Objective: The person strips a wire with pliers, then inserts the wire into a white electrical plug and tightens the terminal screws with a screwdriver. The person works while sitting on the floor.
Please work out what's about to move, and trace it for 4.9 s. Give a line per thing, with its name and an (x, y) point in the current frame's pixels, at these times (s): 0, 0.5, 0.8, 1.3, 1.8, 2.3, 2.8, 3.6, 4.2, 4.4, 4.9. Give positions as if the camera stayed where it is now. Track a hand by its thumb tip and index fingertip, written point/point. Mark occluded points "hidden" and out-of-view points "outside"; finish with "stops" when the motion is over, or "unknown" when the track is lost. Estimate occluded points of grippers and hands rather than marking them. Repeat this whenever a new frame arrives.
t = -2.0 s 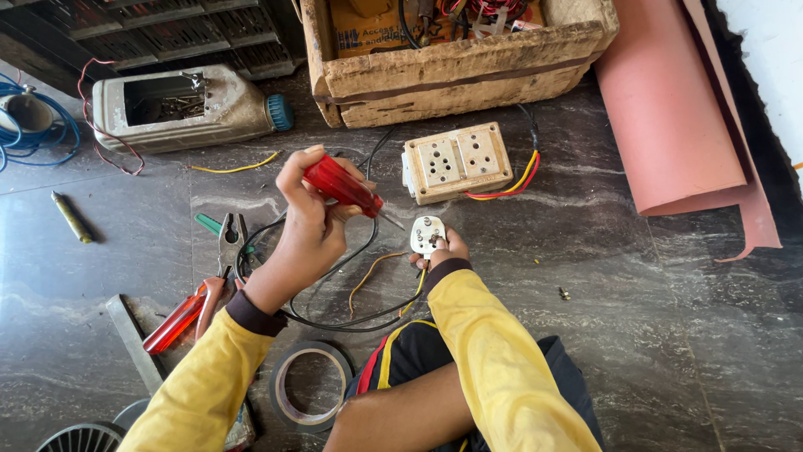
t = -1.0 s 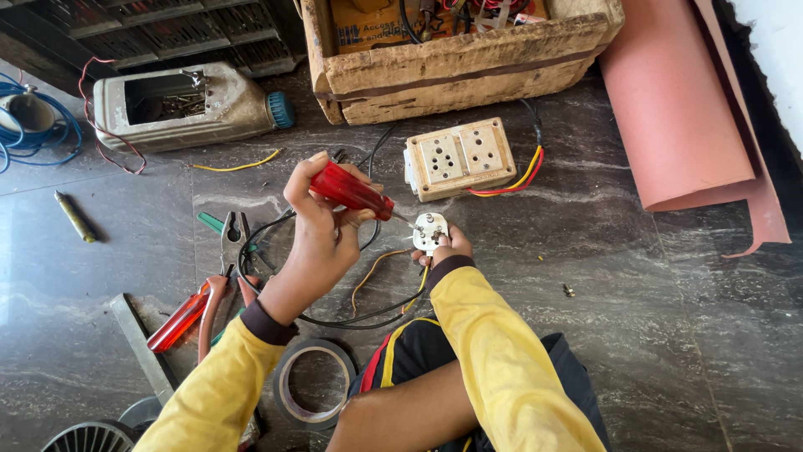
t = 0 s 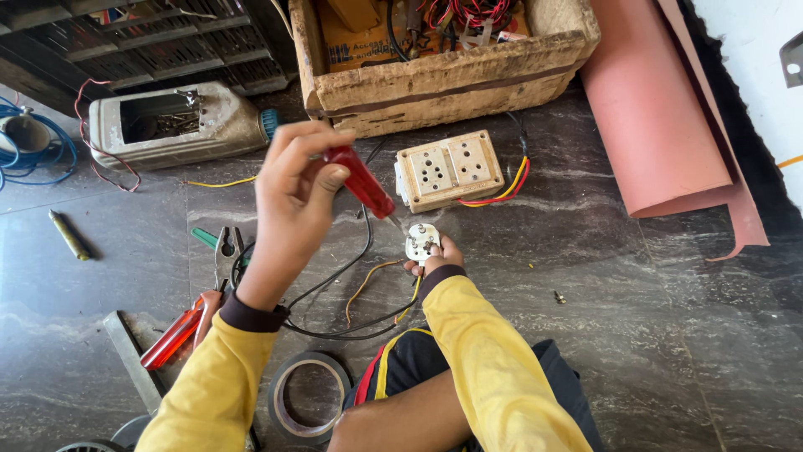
red-handled screwdriver: (366, 188) (380, 186) (382, 185) (380, 190) (379, 186) (390, 203) (374, 179) (366, 191) (358, 199) stops
left hand: (345, 163)/(346, 130) (360, 158)/(367, 133) (367, 164)/(369, 126) (357, 172)/(363, 139) (355, 156)/(363, 135) (371, 138)/(380, 155) (400, 147)/(385, 163) (348, 148)/(330, 138) (340, 158)/(313, 152) (339, 159)/(311, 151) (331, 157)/(306, 152)

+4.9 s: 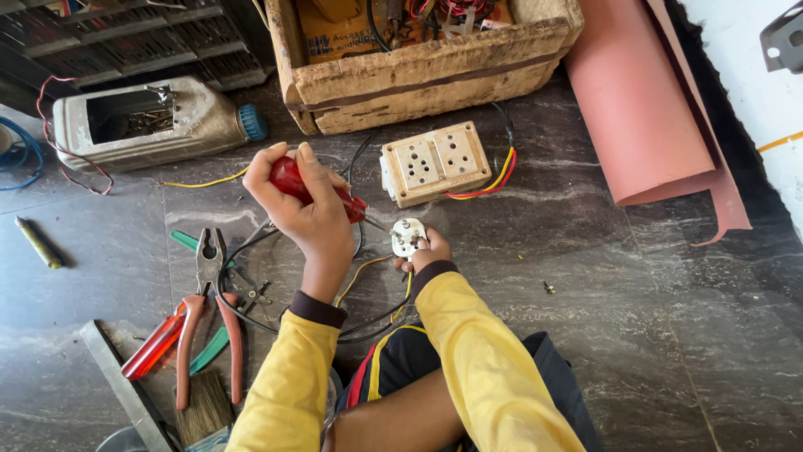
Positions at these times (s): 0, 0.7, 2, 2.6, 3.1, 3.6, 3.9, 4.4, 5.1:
red-handled screwdriver: (341, 200) (350, 197) (335, 179) (352, 197) (344, 194) (341, 189) (347, 186) (354, 196) (330, 247)
left hand: (311, 152)/(284, 147) (325, 151)/(302, 149) (331, 138)/(334, 149) (337, 132)/(323, 149) (358, 185)/(322, 195) (314, 203)/(337, 184) (319, 204)/(337, 192) (324, 208)/(344, 192) (301, 273)/(331, 231)
right hand: (421, 237)/(406, 227) (423, 236)/(409, 226) (422, 235)/(412, 223) (419, 232)/(407, 225) (415, 239)/(406, 226) (421, 239)/(411, 215) (420, 233)/(425, 216) stops

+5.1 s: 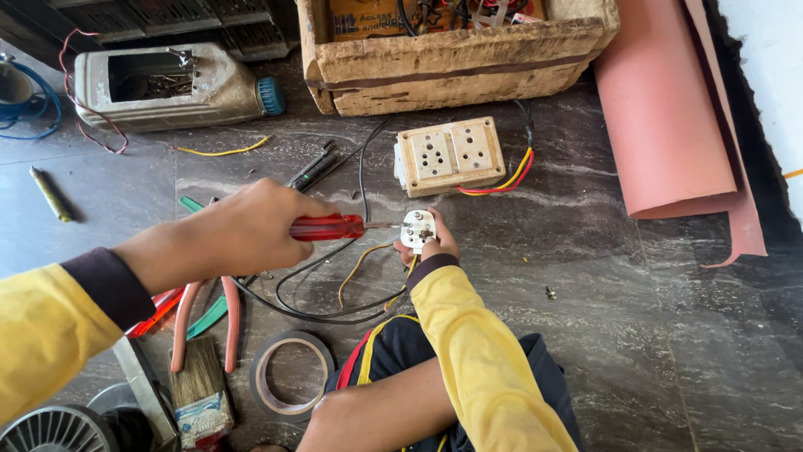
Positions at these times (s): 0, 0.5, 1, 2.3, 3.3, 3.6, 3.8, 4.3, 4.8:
red-handled screwdriver: (336, 227) (335, 231) (334, 233) (383, 213) (394, 219) (397, 220) (378, 194) (383, 201) (378, 214)
left hand: (305, 250)/(339, 211) (298, 257)/(339, 219) (296, 260)/(337, 219) (353, 197)/(359, 200) (359, 194)/(362, 193) (384, 210)/(372, 194) (419, 180)/(380, 182) (360, 202)/(362, 184) (384, 227)/(357, 203)

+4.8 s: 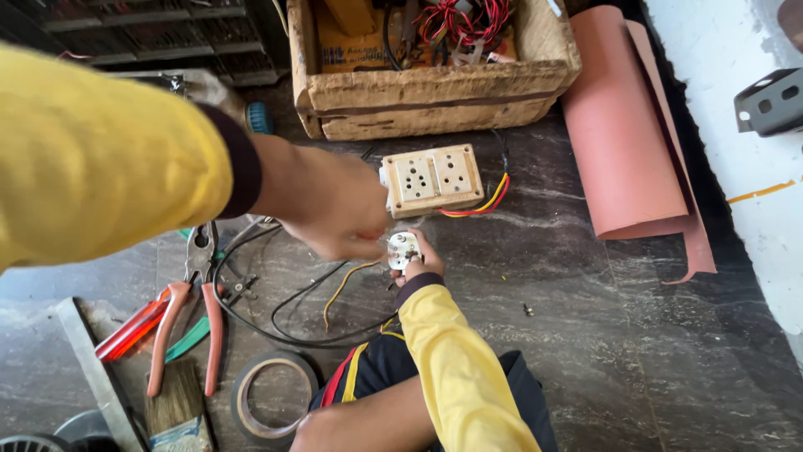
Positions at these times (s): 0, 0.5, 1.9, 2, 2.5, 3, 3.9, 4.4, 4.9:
red-handled screwdriver: (370, 234) (371, 233) (300, 311) (288, 308) (287, 316) (304, 309) (312, 313) (303, 271) (340, 247)
white electrical plug with cord: (403, 250) (406, 250) (386, 254) (385, 253) (385, 254) (385, 255) (381, 256) (378, 258) (387, 248)
left hand: (376, 245)/(351, 223) (336, 237)/(341, 228) (314, 345)/(295, 288) (283, 366)/(281, 304) (275, 346)/(262, 325) (277, 349)/(287, 298) (272, 360)/(298, 306) (297, 291)/(307, 264) (301, 254)/(320, 245)
right hand: (411, 256)/(407, 224) (410, 263)/(407, 225) (395, 258)/(387, 226) (395, 258)/(387, 226) (397, 258)/(389, 229) (396, 258)/(389, 228) (393, 265)/(385, 231) (390, 269)/(376, 231) (395, 264)/(386, 228)

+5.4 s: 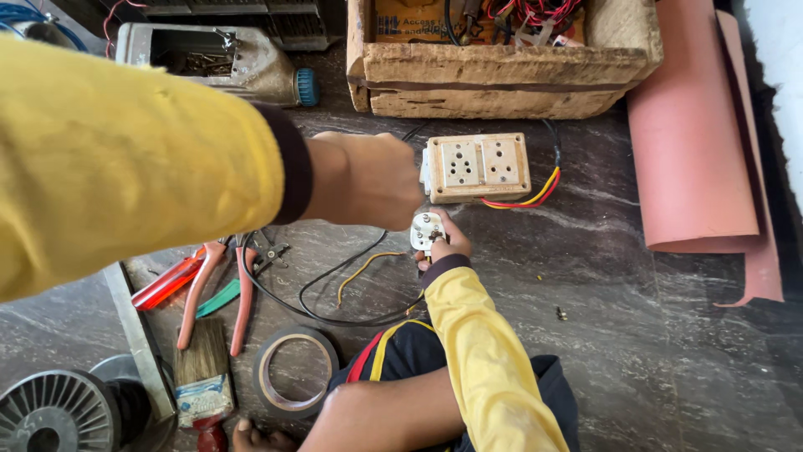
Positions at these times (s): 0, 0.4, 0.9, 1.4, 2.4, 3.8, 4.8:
red-handled screwdriver: (394, 222) (396, 218) (386, 219) (387, 233) (351, 276) hidden (378, 244)
left hand: (364, 202)/(365, 201) (419, 208)/(394, 203) (350, 228)/(369, 216) (353, 248)/(365, 231) (328, 307)/(353, 263) (403, 200)/(414, 192) (360, 270)/(374, 241)
right hand: (436, 243)/(428, 208) (432, 254)/(425, 211) (435, 245)/(430, 208) (436, 255)/(425, 213) (433, 256)/(425, 215) (443, 235)/(437, 209) (446, 247)/(443, 217)

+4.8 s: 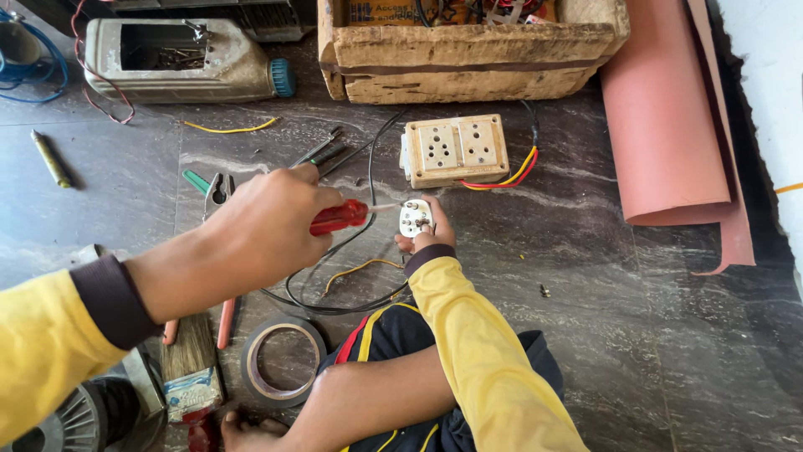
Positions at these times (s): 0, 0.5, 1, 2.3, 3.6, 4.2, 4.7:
red-handled screwdriver: (344, 216) (362, 228) (362, 227) (345, 217) (345, 221) (350, 203) (353, 202)
left hand: (325, 241)/(339, 213) (355, 242)/(351, 232) (354, 242)/(356, 229) (335, 231)/(335, 218) (332, 232)/(343, 215) (333, 220)/(351, 197) (336, 220)/(357, 189)

